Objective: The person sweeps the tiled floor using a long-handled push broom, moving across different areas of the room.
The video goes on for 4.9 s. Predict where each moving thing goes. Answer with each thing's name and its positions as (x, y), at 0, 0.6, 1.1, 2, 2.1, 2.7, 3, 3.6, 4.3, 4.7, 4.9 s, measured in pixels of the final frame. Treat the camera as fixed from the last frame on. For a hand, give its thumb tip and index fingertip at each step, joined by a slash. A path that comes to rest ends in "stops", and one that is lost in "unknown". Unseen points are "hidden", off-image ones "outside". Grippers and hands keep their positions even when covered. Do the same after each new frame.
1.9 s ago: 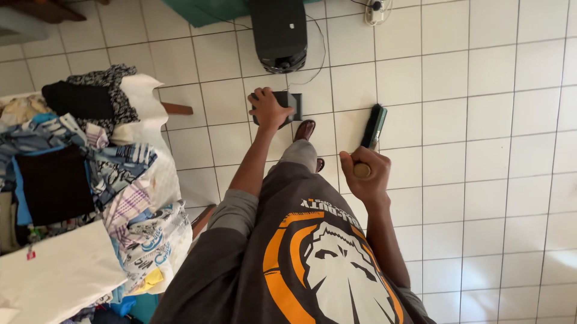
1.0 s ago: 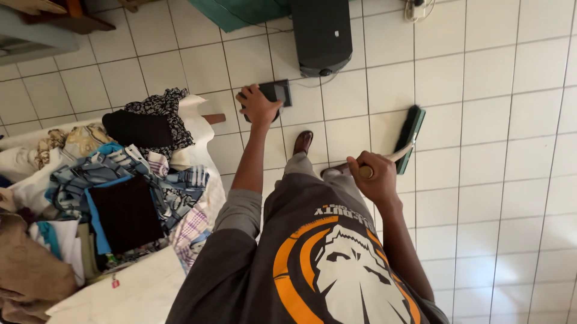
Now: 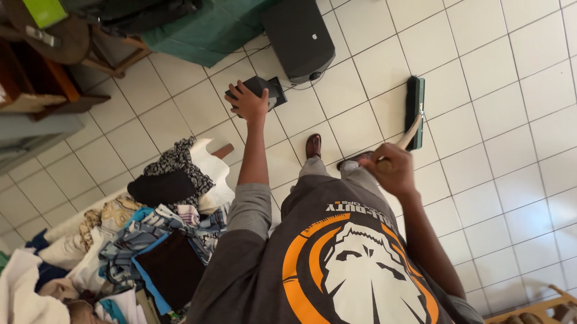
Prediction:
green push broom with wooden handle: (408, 137) (446, 137) (458, 160) (476, 106) (486, 103) (543, 82) outside outside outside outside outside
left hand: (266, 92)/(238, 82) (259, 96)/(238, 77) (341, 126)/(331, 105) (440, 106)/(441, 122) (456, 103)/(460, 122) (513, 104)/(508, 109) (528, 75)/(524, 81) (560, 33)/(559, 44) (514, 39)/(507, 46) (512, 21)/(509, 26) (519, 7)/(514, 13)
right hand: (360, 159)/(374, 164) (454, 150)/(455, 168) (551, 201)/(534, 207) outside outside outside outside outside outside outside outside

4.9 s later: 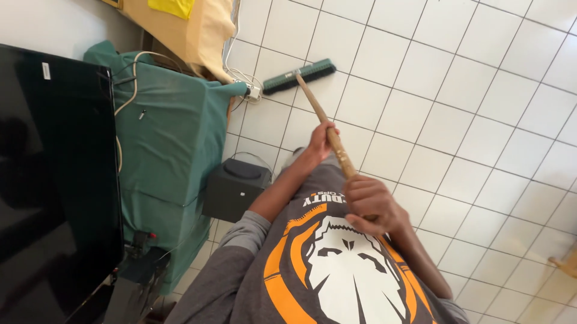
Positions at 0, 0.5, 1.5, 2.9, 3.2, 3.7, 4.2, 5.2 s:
green push broom with wooden handle: (321, 114) (288, 36) (298, 29) (366, 50) (361, 149) (378, 210) (418, 183) (397, 323)
left hand: (332, 123)/(334, 126) (305, 62)/(304, 66) (318, 52)/(317, 58) (353, 62)/(349, 73) (346, 141)/(339, 151) (371, 181)/(356, 194) (398, 177)/(390, 182) (361, 295)/(363, 291)
right hand: (346, 216)/(365, 218) (295, 124)/(309, 131) (271, 32)/(274, 82) (354, 155)/(321, 158) (381, 253)/(343, 239) outside/(367, 305) (401, 267)/(383, 257) outside

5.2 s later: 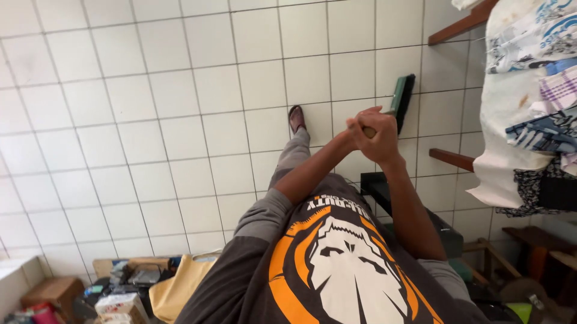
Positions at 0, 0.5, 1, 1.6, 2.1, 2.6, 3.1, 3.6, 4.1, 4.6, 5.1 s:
green push broom with wooden handle: (389, 115) (382, 55) (330, 1) outside outside outside outside outside outside outside outside
left hand: (384, 135)/(380, 130) (377, 55)/(390, 72) (318, 5)/(340, 18) outside/(291, 0) outside/(393, 2) outside outside outside outside outside outside
right hand: (349, 120)/(357, 129) (402, 27)/(395, 55) outside outside outside outside outside outside outside outside outside

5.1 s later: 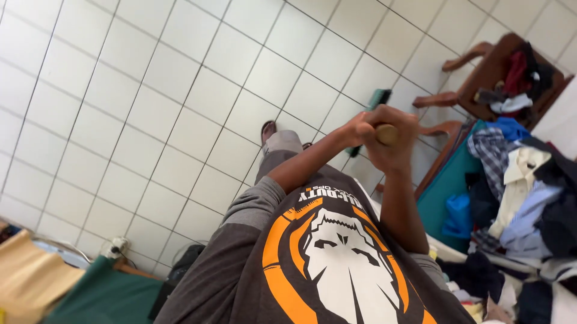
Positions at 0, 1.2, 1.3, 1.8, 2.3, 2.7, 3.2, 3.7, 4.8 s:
green push broom with wooden handle: (374, 121) outside outside outside outside (371, 9) (348, 13) (345, 3) outside
left hand: (379, 117)/(388, 119) (338, 3)/(358, 23) (318, 1)/(337, 17) outside (303, 0)/(314, 2) (342, 18)/(359, 27) (324, 24)/(329, 35) (319, 24)/(328, 30) outside
right hand: (357, 123)/(369, 128) outside outside outside outside outside outside outside outside

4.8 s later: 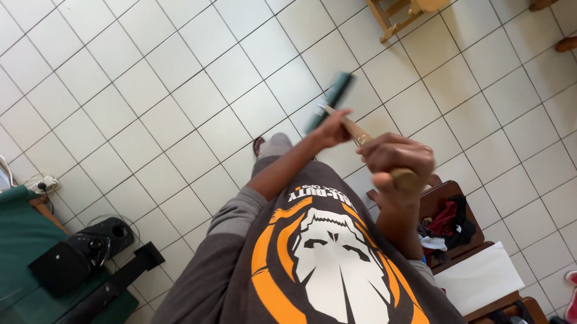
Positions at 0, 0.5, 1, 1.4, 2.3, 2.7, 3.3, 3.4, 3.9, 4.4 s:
green push broom with wooden handle: (344, 122) (398, 137) (396, 81) (381, 20) outside outside (379, 14) (372, 15) (282, 10) outside
left hand: (351, 107)/(355, 121) (404, 133)/(401, 150) (393, 77)/(407, 101) (375, 17)/(393, 45) (327, 3)/(336, 9) outside (353, 31)/(359, 35) (345, 29)/(351, 34) (296, 20)/(302, 22) (240, 10)/(243, 11)
right hand: (373, 179)/(375, 170) (362, 117)/(375, 128) (389, 41)/(395, 54) outside (386, 17)/(385, 12) outside outside outside (339, 1)/(349, 4) outside

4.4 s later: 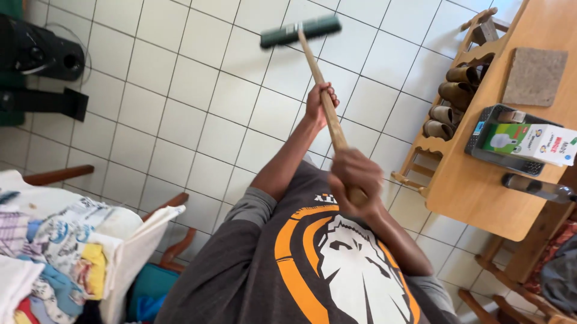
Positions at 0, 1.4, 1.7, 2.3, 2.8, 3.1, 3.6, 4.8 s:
green push broom with wooden handle: (323, 90) (319, 71) (393, 139) (468, 169) (478, 153) (465, 109) (463, 4) outside
left hand: (326, 85)/(328, 87) (325, 75)/(326, 81) (386, 131)/(385, 145) (443, 153)/(438, 175) (449, 130)/(438, 146) (438, 98)/(435, 109) (465, 56)/(464, 64) (495, 10)/(493, 15)
right hand: (330, 174)/(338, 185) (355, 159)/(354, 166) (479, 231)/(451, 234) outside outside (548, 193)/(539, 202) (505, 74)/(507, 81) outside

